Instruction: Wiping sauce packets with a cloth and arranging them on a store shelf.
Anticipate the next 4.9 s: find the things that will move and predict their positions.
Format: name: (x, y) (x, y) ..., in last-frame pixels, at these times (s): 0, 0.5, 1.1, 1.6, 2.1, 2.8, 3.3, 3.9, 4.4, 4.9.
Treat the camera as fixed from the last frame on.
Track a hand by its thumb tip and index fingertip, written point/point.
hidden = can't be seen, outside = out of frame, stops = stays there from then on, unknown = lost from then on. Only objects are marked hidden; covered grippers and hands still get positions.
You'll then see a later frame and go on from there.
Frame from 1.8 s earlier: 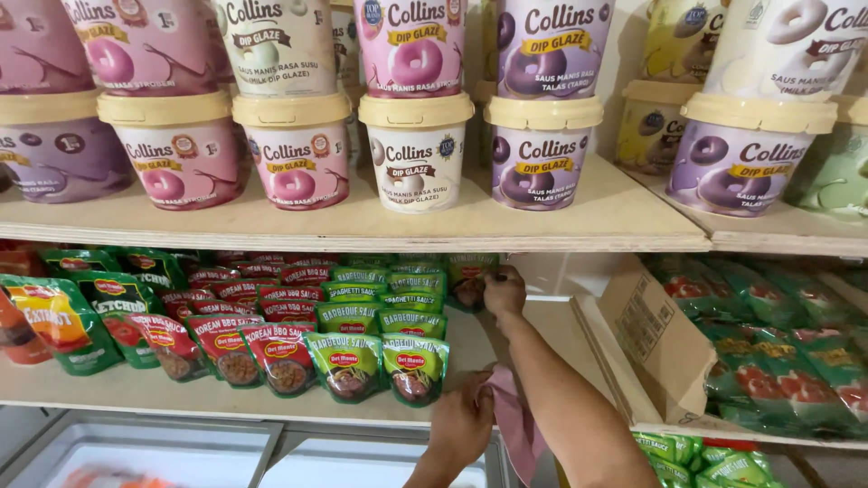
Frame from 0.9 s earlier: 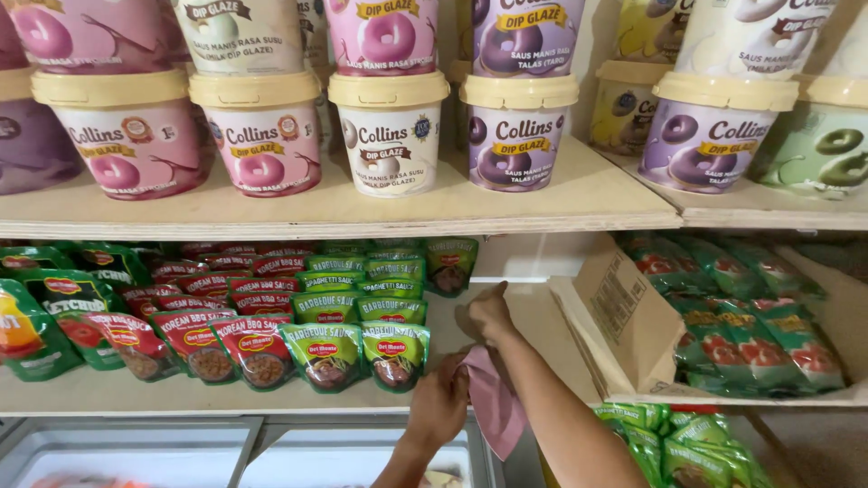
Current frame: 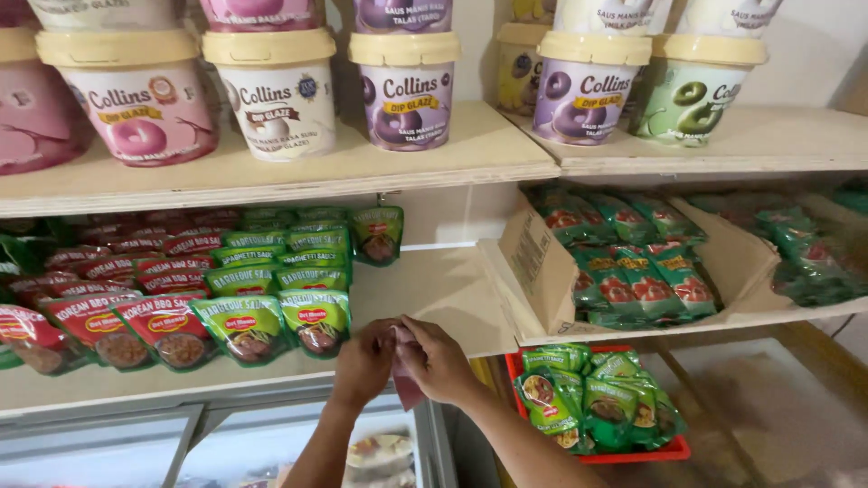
pink cloth: (406, 369) (465, 388) (538, 428) (528, 417) (517, 402) (601, 407) (561, 372) (578, 374) (579, 408) (582, 414)
green spaghetti sauce packet: (547, 401) (547, 401) (547, 401) (547, 401) (527, 356) (580, 365) (580, 390) (581, 387) (563, 385) (589, 366)
left hand: (391, 337)/(394, 324) (451, 387)/(448, 378) (528, 460)/(525, 435) (536, 463)/(518, 421) (516, 446)/(508, 416) (476, 412)/(484, 408) (524, 393)/(557, 392) (535, 402)/(556, 395) (519, 386)/(534, 385) (554, 402)/(523, 355)
right hand: (404, 347)/(405, 316) (475, 391)/(467, 370) (547, 424)/(536, 412) (521, 404)/(534, 381) (520, 399)/(527, 372) (570, 384)/(569, 388) (567, 387)/(558, 372) (591, 376)/(580, 355) (566, 418)/(556, 370) (583, 389)/(573, 371)

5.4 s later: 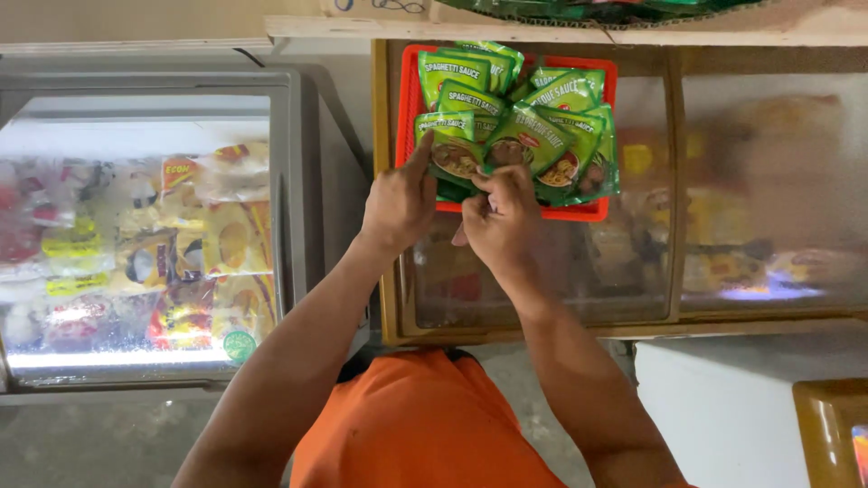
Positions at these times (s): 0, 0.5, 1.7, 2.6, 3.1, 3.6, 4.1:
pink cloth: (464, 230) hidden (495, 193) (518, 187) (467, 177) (379, 160) (238, 45)
green spaghetti sauce packet: (454, 163) (442, 144) (451, 166) (464, 173) (445, 179) (273, 132) (138, 31)
left hand: (424, 176)/(423, 130) (429, 189)/(434, 130) (427, 200)/(441, 192) (428, 202)/(449, 197) (438, 205)/(437, 168) (321, 182)/(326, 139) (203, 75)/(145, 40)
right hand: (480, 190)/(479, 186) (466, 191)/(483, 187) (516, 147)/(506, 146) (518, 144)/(515, 155) (492, 130)/(487, 127) (338, 84)/(342, 89) outside

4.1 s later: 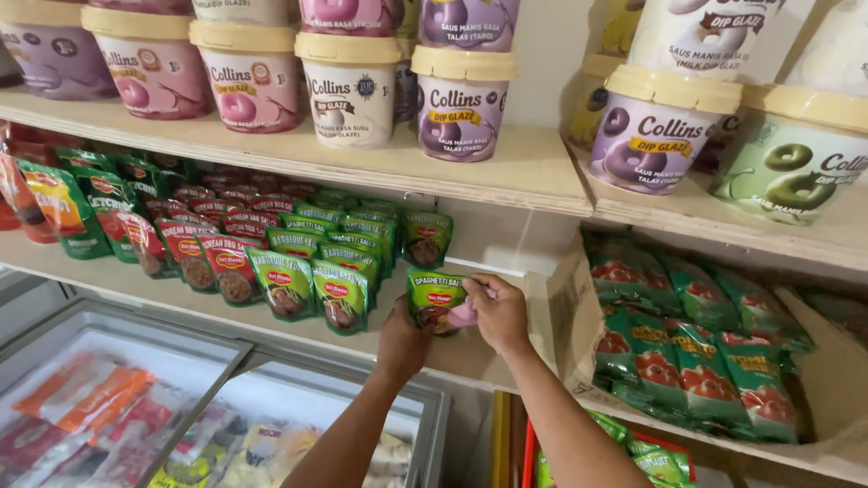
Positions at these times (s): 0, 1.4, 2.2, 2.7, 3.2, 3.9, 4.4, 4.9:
pink cloth: (464, 312) hidden hidden hidden hidden hidden hidden (540, 426)
green spaghetti sauce packet: (438, 298) (421, 242) (424, 237) (432, 229) (432, 229) hidden hidden hidden
green spaghetti sauce packet: (549, 394) (549, 394) (549, 394) (549, 394) (549, 394) (549, 394) (544, 411) (543, 446)
left hand: (435, 320)/(415, 298) (440, 266)/(397, 251) (441, 267)/(399, 252) (465, 300)/(451, 285) (524, 425)/(518, 425) (525, 467)/(515, 429) (490, 409)/(523, 435) (523, 426)/(545, 434)
right hand: (466, 283)/(463, 281) (455, 325)/(459, 320) (460, 320)/(463, 316) (469, 336)/(472, 333) (531, 438)/(534, 433) (541, 454)/(527, 427) (539, 423)/(542, 418) (527, 438)/(528, 403)

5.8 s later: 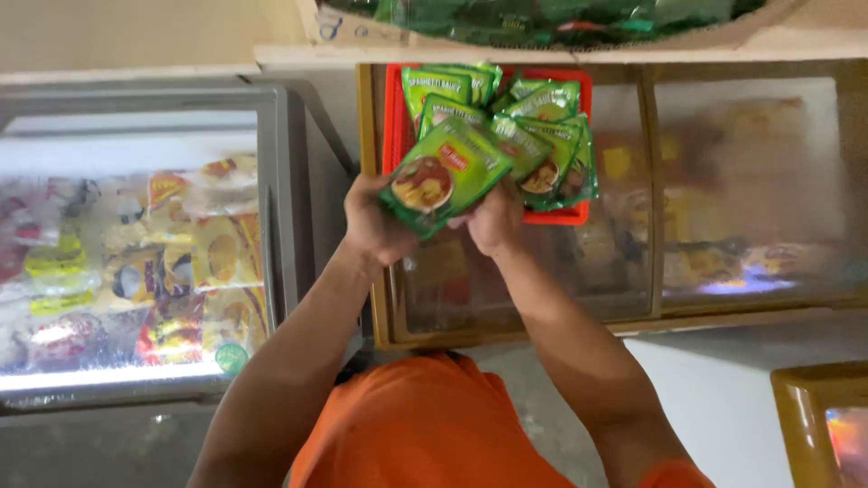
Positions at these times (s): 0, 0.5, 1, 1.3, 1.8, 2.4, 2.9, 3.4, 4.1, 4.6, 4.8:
pink cloth: (460, 220) (423, 170) (445, 208) (437, 231) (432, 248) (450, 238) (448, 241) (427, 229) (471, 238) (466, 232) (438, 225)
green spaghetti sauce packet: (445, 172) (407, 151) (402, 173) (401, 168) (404, 156) (414, 163) (422, 166) (411, 151) (426, 202) (417, 211) (380, 200)
left hand: (382, 180)/(436, 159) (395, 141)/(423, 148) (402, 156)/(444, 163) (380, 134)/(438, 147) (375, 147)/(414, 141) (415, 158)/(430, 150) (438, 174)/(448, 167) (415, 147)/(429, 139) (411, 178)/(440, 190) (408, 213)/(426, 207) (375, 212)/(390, 197)
right hand: (494, 165)/(479, 146) (433, 189)/(420, 159) (433, 191)/(446, 159) (432, 204)/(437, 192) (431, 209)/(432, 197) (460, 198)/(463, 189) (464, 193)/(469, 183) (423, 211)/(428, 203) (477, 167)/(466, 161) (459, 166)/(449, 179) (408, 161)/(403, 175)

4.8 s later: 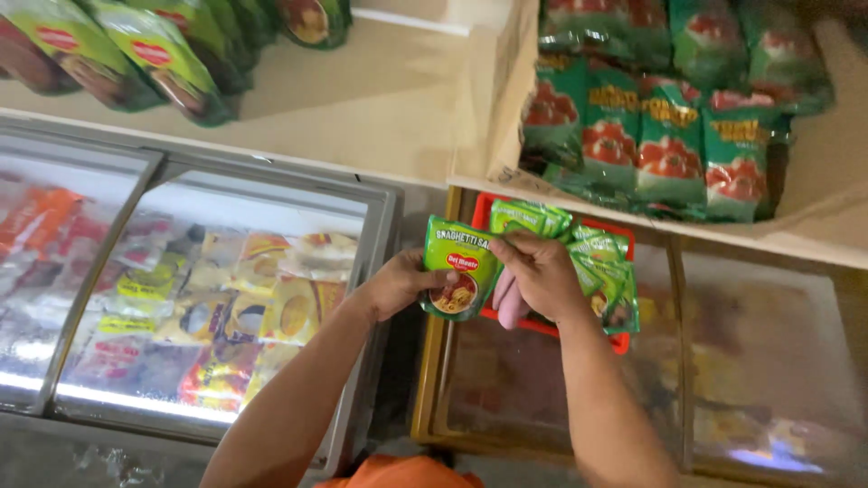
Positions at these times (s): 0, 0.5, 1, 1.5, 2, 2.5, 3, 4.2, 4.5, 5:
pink cloth: (509, 298) (477, 238) (389, 138) (400, 150) (385, 153) (380, 154) (375, 157) (376, 154) (376, 161) (374, 179)
green spaghetti sauce packet: (460, 268) (374, 194) (293, 80) (292, 74) (280, 59) (272, 51) (272, 57) (275, 56) (271, 27) (271, 27)
left hand: (454, 277)/(464, 268) (388, 207)/(403, 185) (336, 150)/(303, 102) (350, 156)/(328, 119) (356, 156)/(317, 97) (355, 145)/(312, 96) (355, 148)/(321, 111) (355, 149)/(333, 113) (350, 150)/(329, 122) (380, 224)/(378, 205)
right hand: (498, 242)/(487, 252) (436, 159)/(437, 157) (366, 55)/(368, 53) (375, 102)/(378, 107) (359, 92)/(358, 89) (354, 90)/(351, 91) (352, 92)/(349, 96) (359, 96)/(361, 97) (366, 101)/(369, 98) (375, 172)/(374, 167)

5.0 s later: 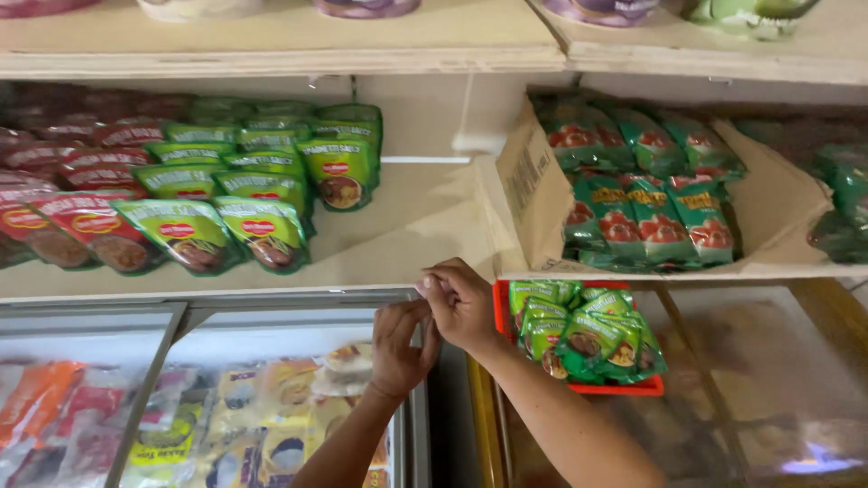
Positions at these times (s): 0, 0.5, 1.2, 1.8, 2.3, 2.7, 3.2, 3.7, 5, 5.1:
pink cloth: (429, 283) (518, 363) (523, 363) (527, 362) (521, 395) (513, 364) (502, 319) (538, 361) (518, 339) (538, 322)
green barbecue sauce packet: (587, 343) (587, 343) (549, 303) (510, 314) (506, 327) (507, 325) (500, 345) (505, 320) (507, 333) (499, 334)
left hand: (431, 321)/(430, 304) (495, 365)/(494, 358) (496, 360)/(492, 361) (487, 358)/(485, 316) (493, 367)/(485, 323) (459, 328)/(477, 328) (481, 336)/(501, 327) (465, 320)/(485, 312) (470, 310)/(512, 309) (487, 313)/(514, 307)
right hand: (430, 278)/(426, 273) (508, 320)/(509, 319) (534, 332)/(536, 322) (514, 352)/(515, 334) (524, 351)/(525, 349) (499, 353)/(513, 365) (517, 320)/(512, 297) (541, 312)/(528, 309) (528, 337)/(521, 313) (544, 318)/(540, 297)

